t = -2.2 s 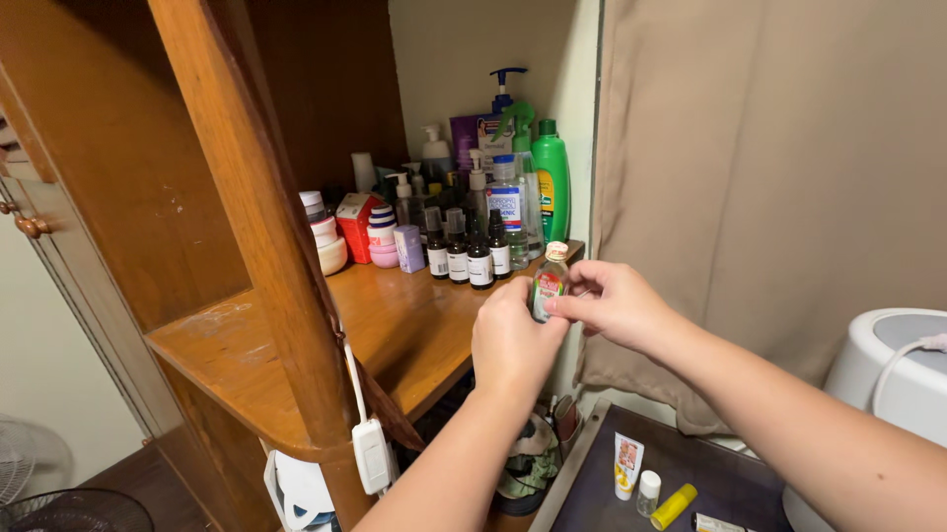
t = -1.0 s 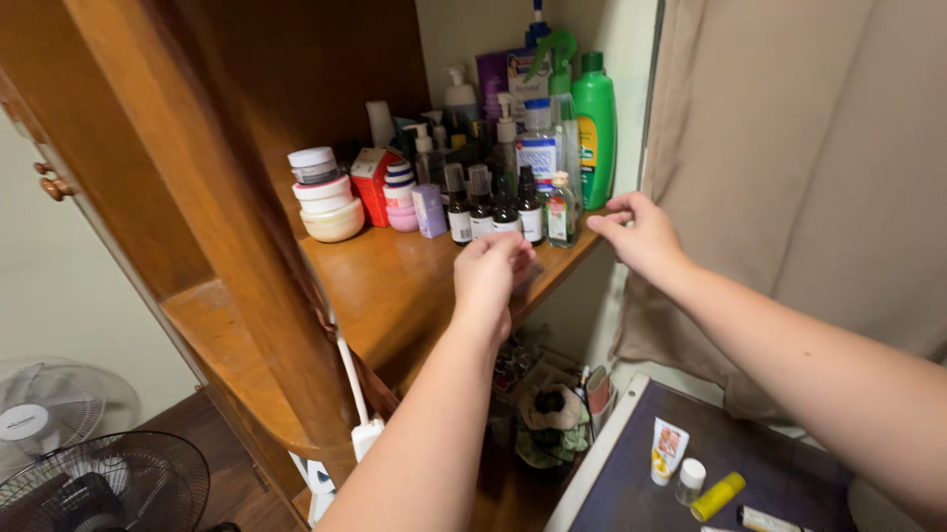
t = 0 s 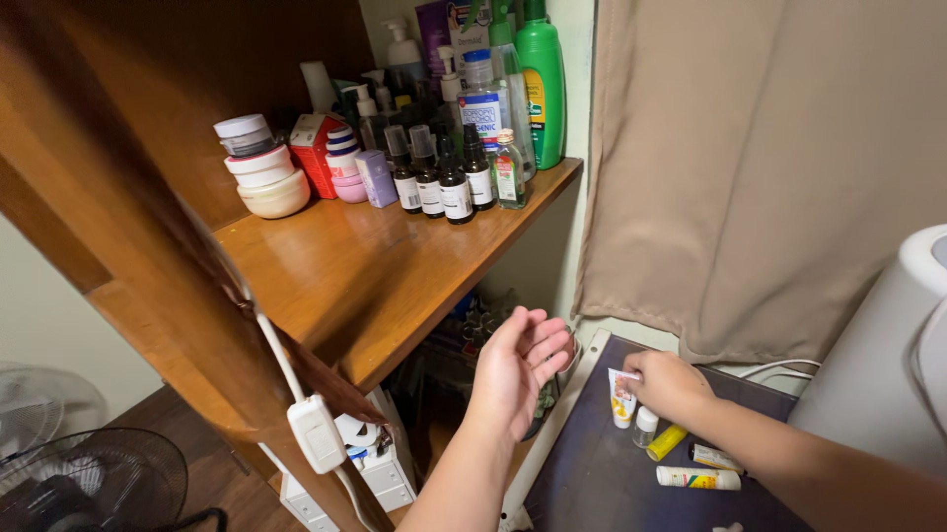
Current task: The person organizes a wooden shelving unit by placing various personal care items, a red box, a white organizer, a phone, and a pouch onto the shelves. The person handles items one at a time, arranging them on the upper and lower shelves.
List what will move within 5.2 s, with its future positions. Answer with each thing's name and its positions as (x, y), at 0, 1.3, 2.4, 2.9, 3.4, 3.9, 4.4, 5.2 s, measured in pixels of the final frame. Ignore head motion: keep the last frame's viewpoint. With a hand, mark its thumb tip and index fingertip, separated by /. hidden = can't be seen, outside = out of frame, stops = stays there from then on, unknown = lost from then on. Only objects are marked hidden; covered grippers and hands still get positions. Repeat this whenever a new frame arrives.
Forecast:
white and yellow cream tube: (623, 398) (524, 159) (495, 159) (495, 168) stops
slim spray bottle with white top: (716, 458) (716, 458) (716, 458) (716, 458) (729, 462) (699, 379) (631, 290) (540, 153)
left hand: (518, 310)/(543, 315) (535, 207)/(513, 202) (514, 193)/(503, 206) (588, 298)/(598, 314) (576, 350)/(588, 363) (602, 374)/(598, 372) (626, 327)/(606, 302) (503, 205)/(487, 191)
right hand: (620, 380)/(626, 377) (522, 188)/(524, 188) (623, 223)/(617, 225) (695, 371)/(683, 365) (757, 483)/(747, 467) (702, 389)/(705, 371) (625, 277)/(629, 275) (541, 182)/(548, 173)

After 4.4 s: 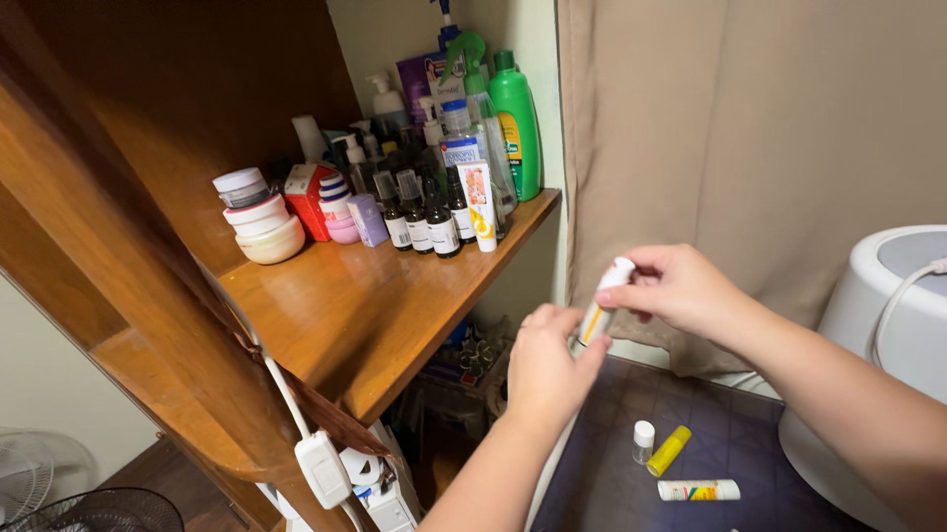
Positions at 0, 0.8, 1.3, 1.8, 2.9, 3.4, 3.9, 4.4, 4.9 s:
slim spray bottle with white top: (601, 307) (519, 190) (511, 187) stops
white stick with yellow-green label: (698, 491) (698, 491) (698, 491) (698, 491) (698, 491) (698, 491) (679, 473) (619, 350) (583, 242)
left hand: (606, 341)/(586, 320) (489, 237)/(474, 225) (460, 232)/(459, 232) (459, 230)/(462, 233) (526, 296)/(552, 306) (524, 354)/(555, 365) (547, 363)/(564, 372) (612, 375)/(602, 344) (584, 265)/(574, 254)
right hand: (603, 296)/(607, 294) (523, 213)/(528, 205) (516, 205)/(519, 197) (521, 205)/(522, 188) (645, 344)/(631, 332) (710, 507)/(696, 469) (694, 486)/(683, 462) (629, 349)/(619, 336) (578, 264)/(572, 257)

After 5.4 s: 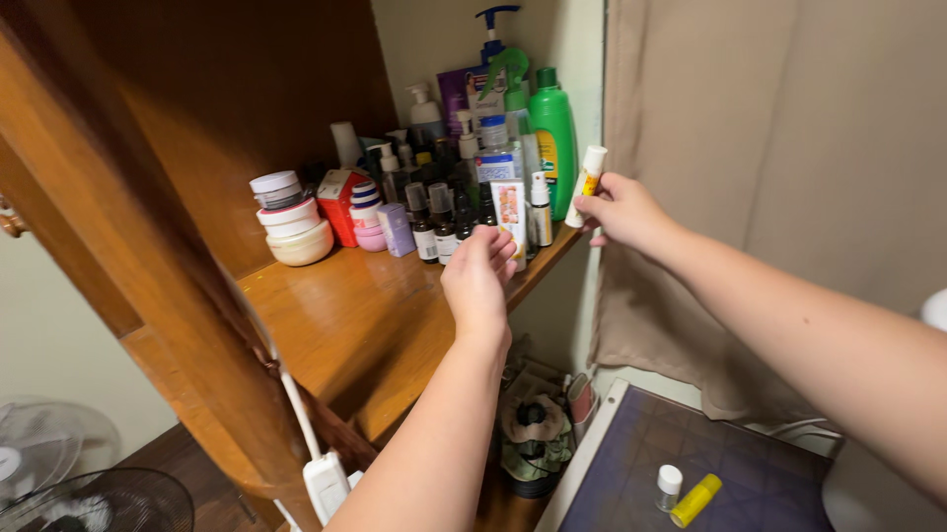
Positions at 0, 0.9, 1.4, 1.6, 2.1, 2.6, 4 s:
white stick with yellow-green label: (586, 186) (555, 206) stops
yellow stick tube: (695, 499) (695, 499) (695, 499) (695, 499) (695, 506) (717, 525) (609, 234)
left hand: (483, 230)/(497, 230) (434, 242)/(478, 233) (435, 236)/(488, 232) (447, 237)/(498, 237) (505, 328)/(564, 330) (518, 365)/(572, 372) (582, 276)/(570, 262)
right hand: (578, 200)/(579, 199) (562, 221)/(562, 203) (629, 290)/(620, 271) (644, 345)/(629, 333) (713, 502)/(681, 473) outside/(713, 514) (606, 251)/(599, 240)

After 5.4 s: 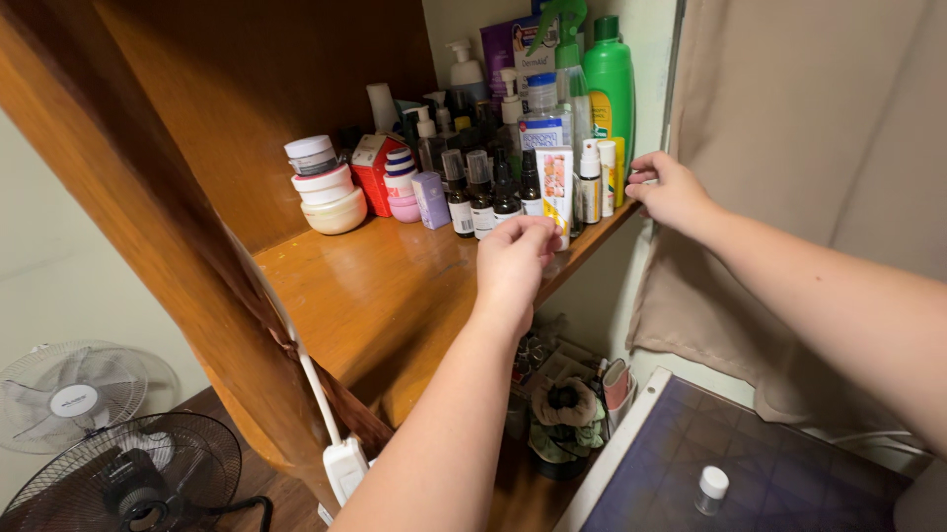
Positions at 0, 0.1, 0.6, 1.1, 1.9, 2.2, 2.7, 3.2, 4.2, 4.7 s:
small clear vial with white cap: (710, 491) (710, 491) (710, 491) (710, 491) (668, 395) (604, 292) (501, 234) (467, 198) (402, 188) (419, 199)
left hand: (545, 224)/(555, 226) (546, 225)/(555, 227) (586, 272)/(591, 270) (602, 368)/(611, 369) (608, 346)/(609, 336) (542, 272)/(549, 264) (269, 305)/(343, 271) (0, 251)/(86, 236) (409, 203)/(395, 190) (426, 212)/(406, 195)
right hand: (631, 190)/(633, 170) (642, 199)/(643, 179) (678, 343)/(669, 328) (714, 486)/(695, 449) (680, 401)/(671, 376) (620, 288)/(612, 259) (518, 227)/(511, 201) (480, 192)/(474, 169) (413, 184)/(414, 163) (430, 196)/(427, 173)

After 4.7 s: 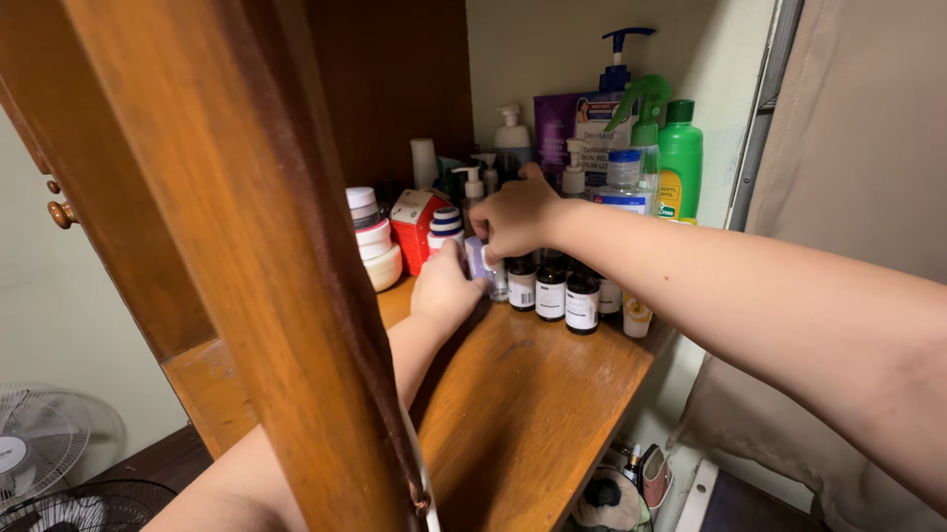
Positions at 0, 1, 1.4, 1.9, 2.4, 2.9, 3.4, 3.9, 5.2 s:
left hand: (483, 282)/(460, 260) (480, 258)/(461, 238) (468, 244)/(448, 233) (304, 184)/(370, 175) outside/(202, 333) unknown
right hand: (495, 267)/(492, 241) (503, 264)/(496, 240) (494, 208)/(496, 197) (615, 104)/(554, 139) outside/(735, 220) outside/(932, 397) outside outside outside

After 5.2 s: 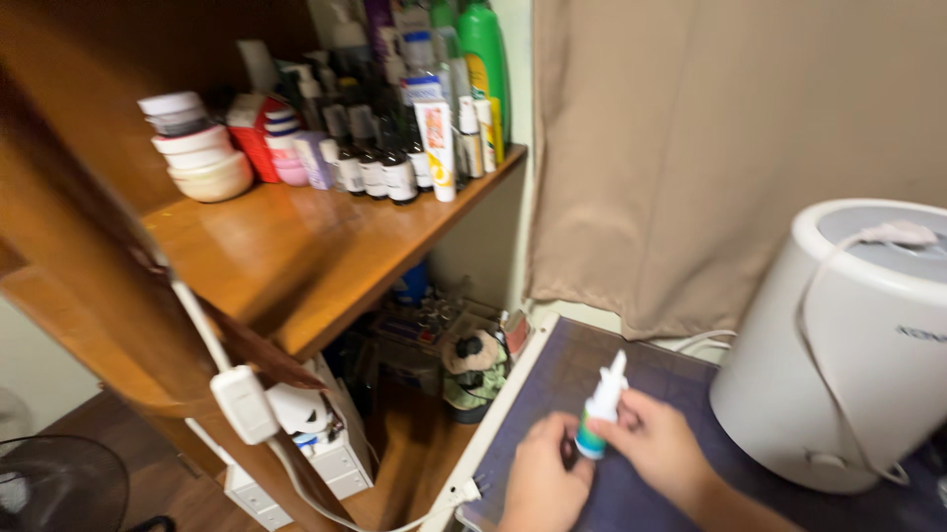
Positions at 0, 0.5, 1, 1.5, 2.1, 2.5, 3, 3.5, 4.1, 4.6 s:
white nasal spray bottle with green label: (601, 411) (478, 228) (414, 162) (413, 164) (416, 165) (418, 167) (421, 161) (394, 187) stops
left hand: (587, 457)/(575, 436) (482, 261)/(463, 244) (431, 190)/(412, 190) (433, 196)/(408, 190) (433, 198)/(407, 191) (434, 206)/(408, 190) (428, 187)/(398, 176) (367, 242)/(393, 232) outside/(80, 438) outside
right hand: (595, 426)/(599, 415) (476, 260)/(483, 232) (431, 187)/(437, 175) (435, 194)/(438, 188) (439, 206)/(439, 200) (455, 197)/(454, 182) (469, 183)/(462, 180) (558, 216)/(475, 216) (512, 420)/(383, 326) outside/(257, 424)

